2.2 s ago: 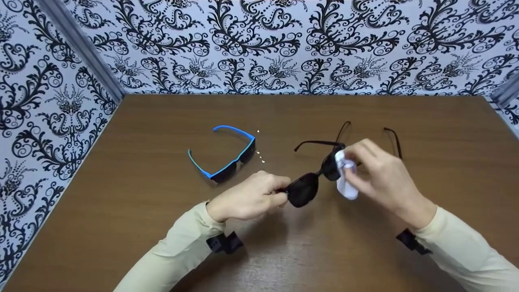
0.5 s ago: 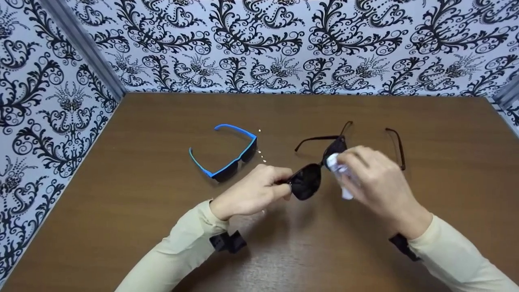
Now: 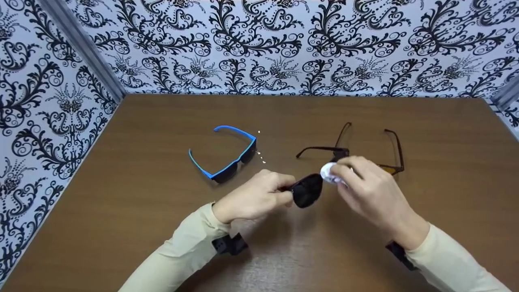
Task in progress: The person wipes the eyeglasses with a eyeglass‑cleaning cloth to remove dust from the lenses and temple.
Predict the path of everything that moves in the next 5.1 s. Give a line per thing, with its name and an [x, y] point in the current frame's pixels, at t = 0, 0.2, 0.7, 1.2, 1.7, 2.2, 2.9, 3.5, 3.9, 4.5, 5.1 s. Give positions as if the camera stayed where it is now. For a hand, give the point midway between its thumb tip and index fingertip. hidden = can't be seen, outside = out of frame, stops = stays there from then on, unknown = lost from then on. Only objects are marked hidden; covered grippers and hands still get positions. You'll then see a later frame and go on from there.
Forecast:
black sunglasses with dark lenses: [319, 174] [322, 175] [317, 170] [323, 145] [324, 141] [328, 150] [329, 150] [330, 157] [325, 160] [328, 161] [330, 160]
white cleaning cloth: [330, 173] [346, 171] [332, 181] [325, 191] [327, 183] [316, 179] [305, 175] [314, 178] [316, 185] [312, 181] [306, 184]
left hand: [290, 202] [288, 205] [283, 195] [295, 182] [302, 181] [297, 183] [304, 192] [303, 199] [298, 203] [301, 201] [303, 206]
right hand: [339, 174] [349, 167] [338, 183] [335, 179] [340, 170] [324, 170] [310, 168] [315, 171] [313, 175] [312, 177] [308, 179]

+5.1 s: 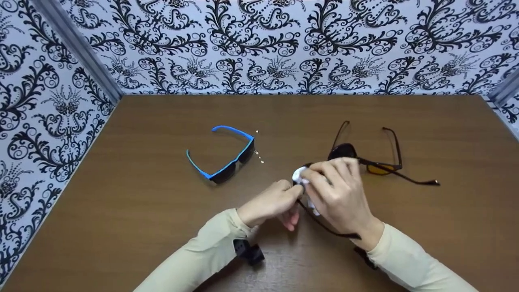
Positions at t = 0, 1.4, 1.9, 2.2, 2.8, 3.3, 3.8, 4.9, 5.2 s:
black sunglasses with dark lenses: [328, 159] [317, 168] [316, 165] [315, 165] [319, 163] [320, 158] [312, 162] [316, 167] [317, 169]
white cleaning cloth: [304, 183] [321, 177] [338, 170] [313, 189] [316, 201] [314, 181] [329, 177] [323, 182] [333, 172]
left hand: [302, 206] [287, 201] [289, 197] [289, 196] [295, 195] [298, 195] [289, 193] [291, 200] [293, 204]
right hand: [306, 179] [322, 181] [310, 184] [313, 181] [315, 180] [321, 170] [332, 163] [337, 162] [341, 153]

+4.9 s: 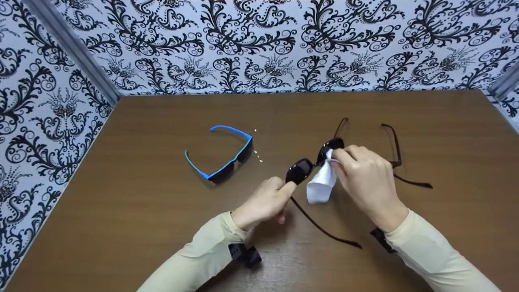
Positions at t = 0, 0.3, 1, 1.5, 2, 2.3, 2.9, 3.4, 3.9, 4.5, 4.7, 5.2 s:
black sunglasses with dark lenses: [315, 165] [316, 167] [317, 169] [317, 170] [318, 167] [314, 159] [308, 159] [303, 163] [322, 156] [313, 149] [314, 151] [314, 162]
white cleaning cloth: [322, 180] [331, 170] [330, 173] [332, 170] [331, 173] [327, 160] [320, 161] [308, 170] [276, 169] [308, 174] [314, 174] [329, 164]
left hand: [290, 198] [292, 203] [292, 207] [293, 212] [293, 207] [291, 197] [290, 189] [290, 193] [292, 188] [288, 190] stops
right hand: [335, 159] [339, 150] [337, 153] [345, 152] [346, 156] [350, 146] [328, 141] [309, 156] [283, 172] [316, 154] [317, 155] [341, 138]

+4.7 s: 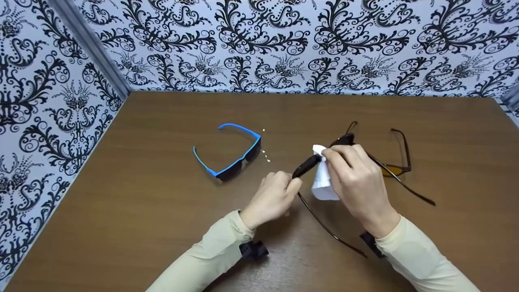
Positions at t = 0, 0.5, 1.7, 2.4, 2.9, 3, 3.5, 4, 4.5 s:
black sunglasses with dark lenses: [324, 152] [324, 163] [309, 150] [289, 140] [278, 133] [281, 135] [297, 145] [308, 152] [282, 136]
white cleaning cloth: [324, 176] [339, 167] [352, 173] [379, 153] [358, 165] [357, 166] [355, 165] [355, 157] [343, 172]
left hand: [295, 192] [295, 194] [283, 182] [263, 168] [252, 164] [254, 166] [267, 176] [274, 185] [255, 168]
right hand: [328, 157] [352, 141] [367, 149] [401, 132] [371, 152] [368, 154] [362, 152] [364, 145] [351, 166]

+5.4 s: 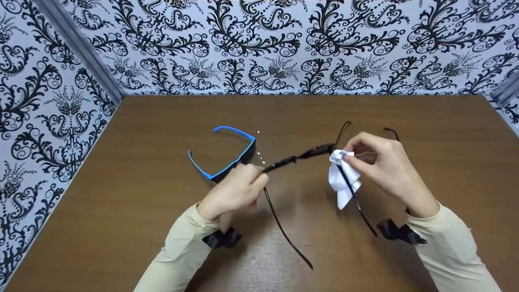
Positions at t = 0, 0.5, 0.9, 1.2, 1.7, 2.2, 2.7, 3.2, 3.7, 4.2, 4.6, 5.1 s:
black sunglasses with dark lenses: [298, 157] [295, 149] [281, 135] [275, 133] [279, 139] [287, 149] [294, 158] [278, 144] [265, 139] [285, 151] [293, 155] [287, 145]
white cleaning cloth: [343, 178] [340, 174] [340, 201] [337, 207] [338, 198] [341, 193] [328, 176] [332, 197] [337, 201] [324, 175] [322, 167] [316, 185]
left hand: [264, 186] [262, 175] [253, 165] [250, 161] [251, 166] [257, 178] [261, 181] [250, 166] [241, 165] [255, 178] [263, 187] [264, 180]
right hand: [348, 158] [347, 164] [349, 187] [350, 194] [343, 186] [343, 178] [334, 165] [340, 185] [339, 188] [330, 163] [330, 159] [324, 176]

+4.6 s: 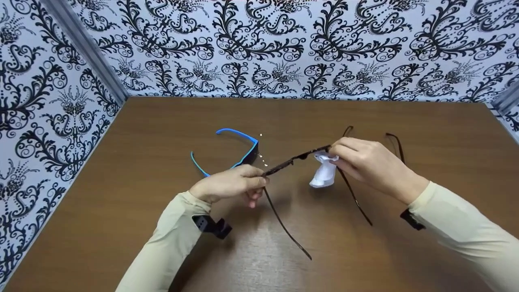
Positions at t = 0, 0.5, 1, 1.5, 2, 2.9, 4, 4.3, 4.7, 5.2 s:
black sunglasses with dark lenses: [296, 158] [290, 148] [284, 137] [293, 142] [297, 145] [296, 143] [286, 148] [286, 147] [292, 154] [303, 163]
white cleaning cloth: [324, 170] [319, 189] [306, 212] [290, 195] [284, 195] [286, 196] [309, 218] [309, 239] [305, 238] [277, 215]
left hand: [265, 190] [266, 182] [267, 176] [275, 182] [277, 185] [277, 185] [265, 184] [265, 183] [268, 188] [277, 194]
right hand: [333, 163] [327, 180] [315, 205] [297, 188] [295, 188] [297, 190] [329, 205] [313, 226] [301, 223] [281, 195]

